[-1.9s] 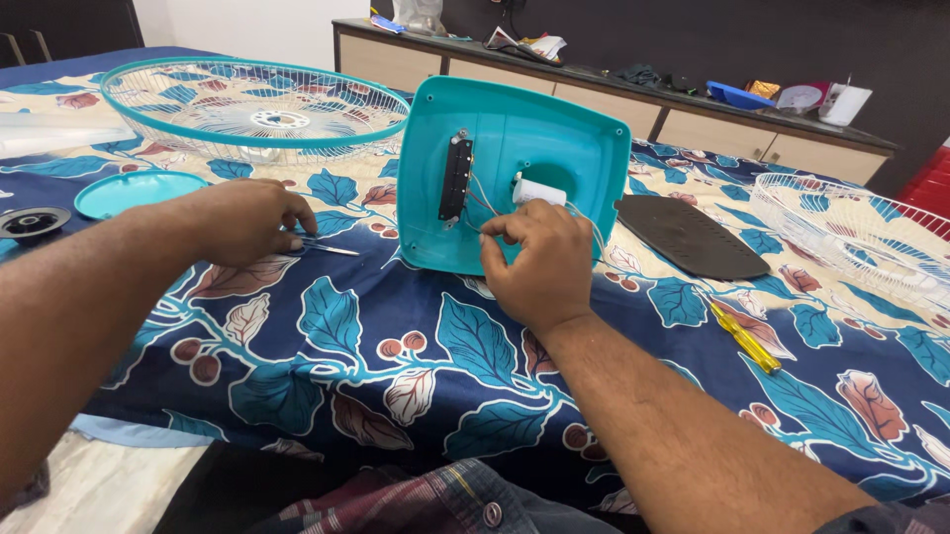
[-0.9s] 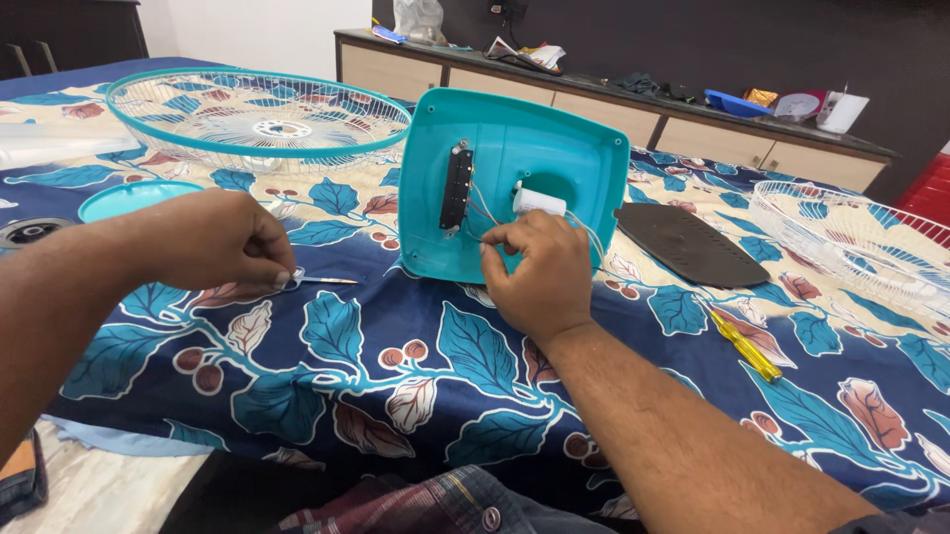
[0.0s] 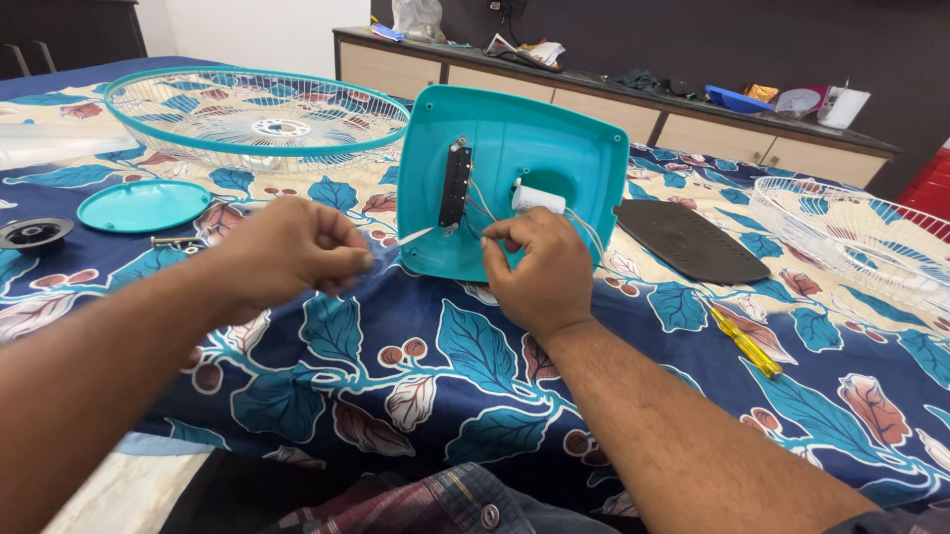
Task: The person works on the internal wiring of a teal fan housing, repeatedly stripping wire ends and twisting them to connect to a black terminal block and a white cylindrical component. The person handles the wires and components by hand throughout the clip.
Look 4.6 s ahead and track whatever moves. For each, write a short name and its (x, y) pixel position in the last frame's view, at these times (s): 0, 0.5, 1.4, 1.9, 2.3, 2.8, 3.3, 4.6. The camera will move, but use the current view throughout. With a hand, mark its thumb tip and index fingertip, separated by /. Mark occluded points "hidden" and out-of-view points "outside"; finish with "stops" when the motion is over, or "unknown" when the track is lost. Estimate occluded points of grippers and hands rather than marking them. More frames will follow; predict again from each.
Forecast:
small metal scissors: (392, 248) (476, 225) (478, 222) (476, 234) (480, 235) (480, 239) (482, 238) (314, 245)
thin green wire: (485, 230) (497, 219) (498, 220) (492, 218) (493, 221) (493, 218) (492, 217) (523, 243)
left hand: (374, 260)/(363, 268) (463, 244)/(457, 239) (480, 255)/(462, 249) (480, 280)/(436, 252) (482, 280)/(444, 257) (484, 283)/(454, 272) (478, 280)/(456, 278) (507, 252)/(510, 274)
right hand: (488, 244)/(490, 240) (506, 221)/(513, 220) (511, 217)/(516, 216) (497, 229)/(499, 223) (495, 229)/(498, 223) (498, 223)/(500, 217) (498, 223)/(499, 217) (536, 262)/(527, 273)

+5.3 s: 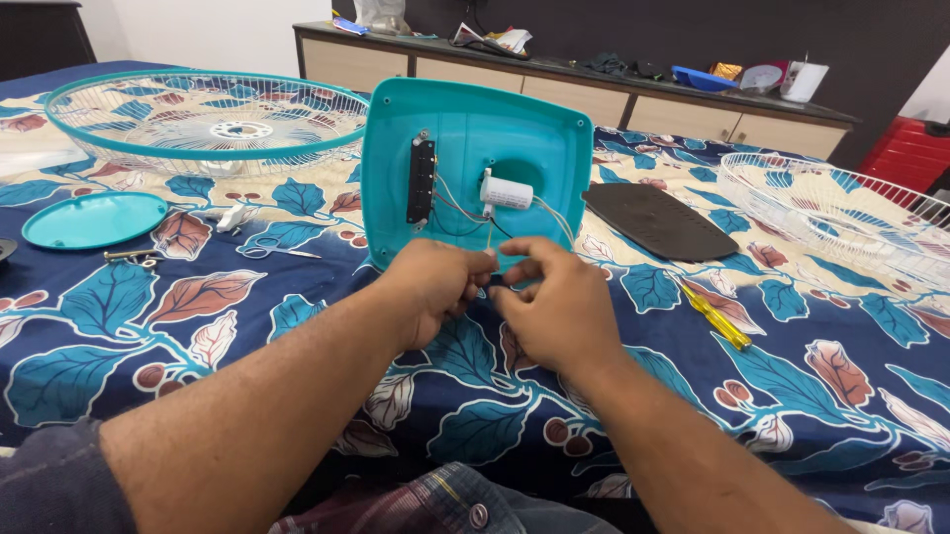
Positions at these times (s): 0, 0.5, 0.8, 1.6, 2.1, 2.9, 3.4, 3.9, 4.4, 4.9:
thin green wire: (488, 239) (490, 237) (490, 237) (490, 238) (492, 238) (492, 241) (491, 240) (492, 239) (486, 236) (476, 222)
left hand: (493, 259)/(483, 277) (491, 253)/(483, 277) (493, 257)/(490, 275) (494, 257)/(489, 277) (494, 258)/(485, 277) (495, 258)/(492, 278) (494, 260)/(483, 278) (494, 258)/(485, 276) (488, 251)/(488, 267) (464, 226)/(465, 240)
right hand: (497, 293)/(504, 249) (502, 261)/(506, 278) (522, 264)/(523, 248) (521, 244)/(522, 286) (500, 263)/(508, 266) (501, 273)/(504, 260) (500, 256)/(511, 274) (498, 268)/(506, 271) (539, 233)/(532, 286) (508, 238)/(498, 187)

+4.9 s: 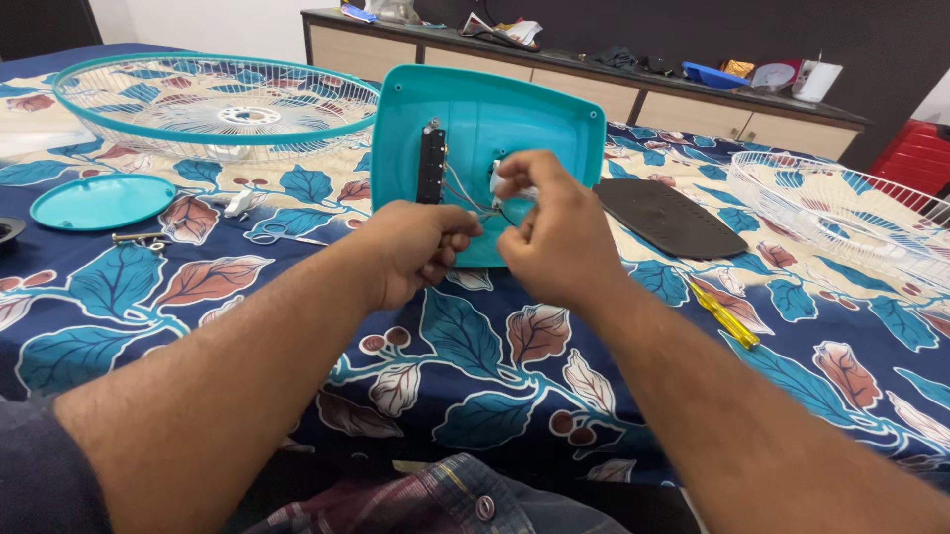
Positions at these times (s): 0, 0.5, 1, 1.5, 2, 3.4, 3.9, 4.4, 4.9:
thin green wire: (485, 217) (474, 191) (462, 175) (460, 175) hidden hidden hidden (476, 185) (474, 189)
left hand: (474, 220)/(474, 234) (457, 172)/(452, 195) (438, 177)/(412, 130) (453, 177)/(436, 146) (473, 172)/(464, 175) (456, 165)/(447, 175) (464, 151)/(451, 187) (428, 170)/(411, 154) (439, 195)/(428, 168)
right hand: (518, 234)/(510, 181) (481, 187)/(482, 169) (470, 180)/(465, 168) (462, 176)/(469, 172) (470, 178)/(473, 173) (464, 192)/(469, 181) (464, 195)/(468, 184) (469, 171)/(473, 169) (473, 183)/(472, 180)

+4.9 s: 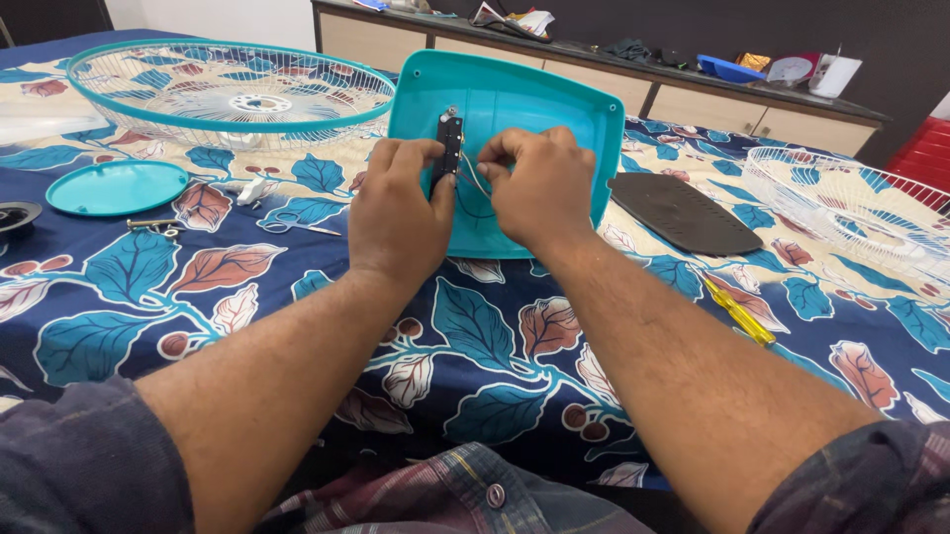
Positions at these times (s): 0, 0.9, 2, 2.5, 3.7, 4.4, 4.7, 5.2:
thin green wire: (484, 174) (490, 193) (503, 219) (508, 221) (508, 221) (509, 221) (505, 217) (515, 221)
left hand: (449, 178)/(438, 150) (475, 197)/(473, 191) (508, 242)/(506, 251) (513, 237)/(510, 251) (519, 242)/(511, 257) (525, 242)/(522, 261) (522, 241)/(516, 258) (531, 243)/(524, 263)
right hand: (483, 167)/(482, 164) (504, 194)/(501, 205) (516, 287)/(526, 248) (518, 251)/(531, 257) (524, 246)/(534, 254) (576, 205)/(565, 265) (538, 259)/(542, 233) (541, 231)/(546, 245)

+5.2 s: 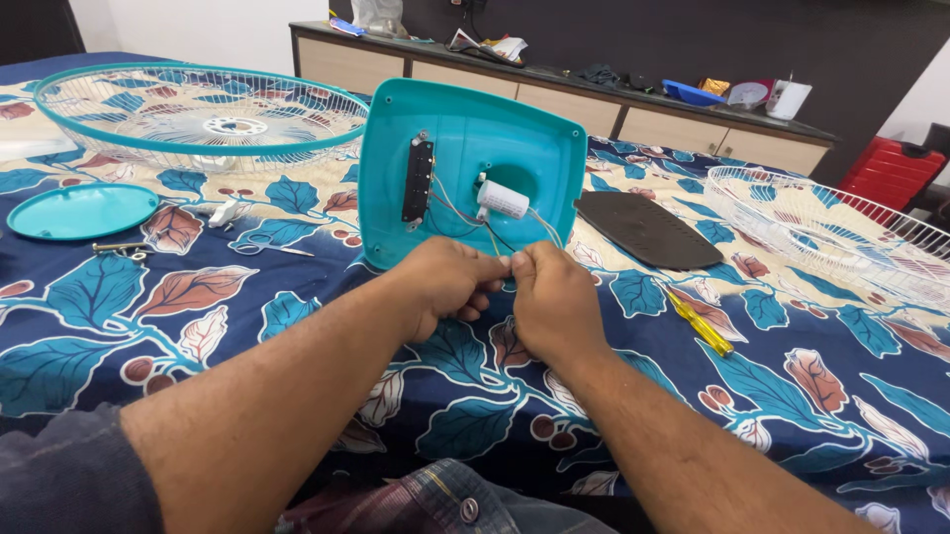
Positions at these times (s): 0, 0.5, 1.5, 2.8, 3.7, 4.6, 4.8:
small metal scissors: (270, 246) (270, 246) hidden (482, 265) (526, 281) (514, 285) (515, 283)
left hand: (509, 262)/(503, 282) (502, 262)/(498, 277) (362, 189)/(349, 221) (458, 275)/(437, 274) (454, 239)/(463, 255) (512, 244)/(503, 251) (513, 244)/(507, 251)
right hand: (517, 251)/(523, 265) (534, 261)/(532, 250) (591, 224)/(565, 278) (486, 263)/(478, 271) (528, 280)/(510, 285) (495, 288)/(489, 323) (491, 285)/(485, 322)

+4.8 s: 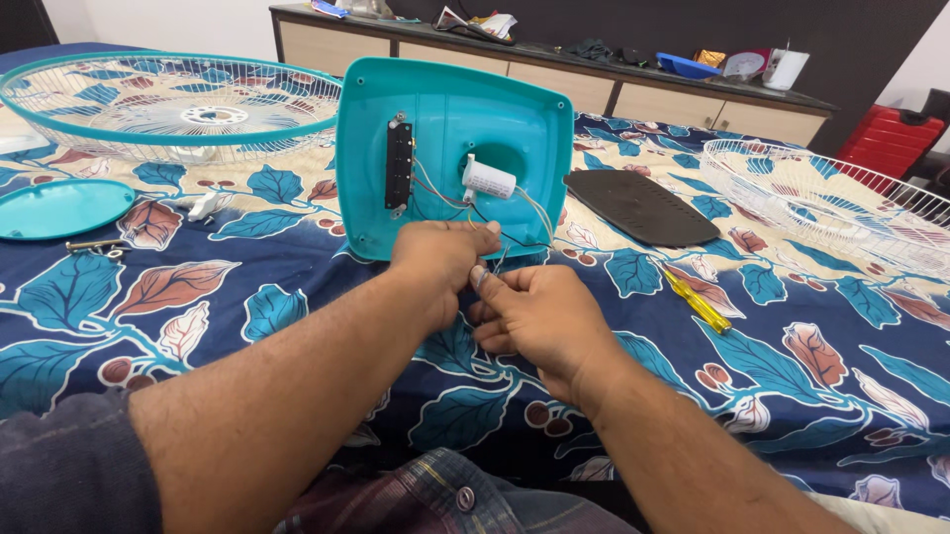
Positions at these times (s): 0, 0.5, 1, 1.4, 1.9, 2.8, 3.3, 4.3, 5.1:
small metal scissors: (499, 266) (498, 264) (530, 264) (594, 290) hidden hidden hidden hidden hidden
thin green wire: (471, 215) (474, 217) (473, 217) (472, 217) (472, 218) (468, 216) (466, 218) (448, 197) (419, 172)
left hand: (499, 226)/(493, 234) (502, 228)/(494, 234) (498, 229)/(493, 237) (495, 229)/(495, 237) (497, 227)/(496, 240) (483, 228)/(488, 239) (477, 223)/(481, 233) (425, 196)/(427, 209) (398, 177)/(376, 143)
right hand: (476, 269)/(472, 307) (476, 273)/(473, 305) (510, 272)/(508, 286) (614, 310)/(607, 295) (500, 242)/(502, 231) (501, 243)/(503, 223) (485, 203)/(496, 233) (453, 178)/(454, 168) (431, 172)/(428, 169)

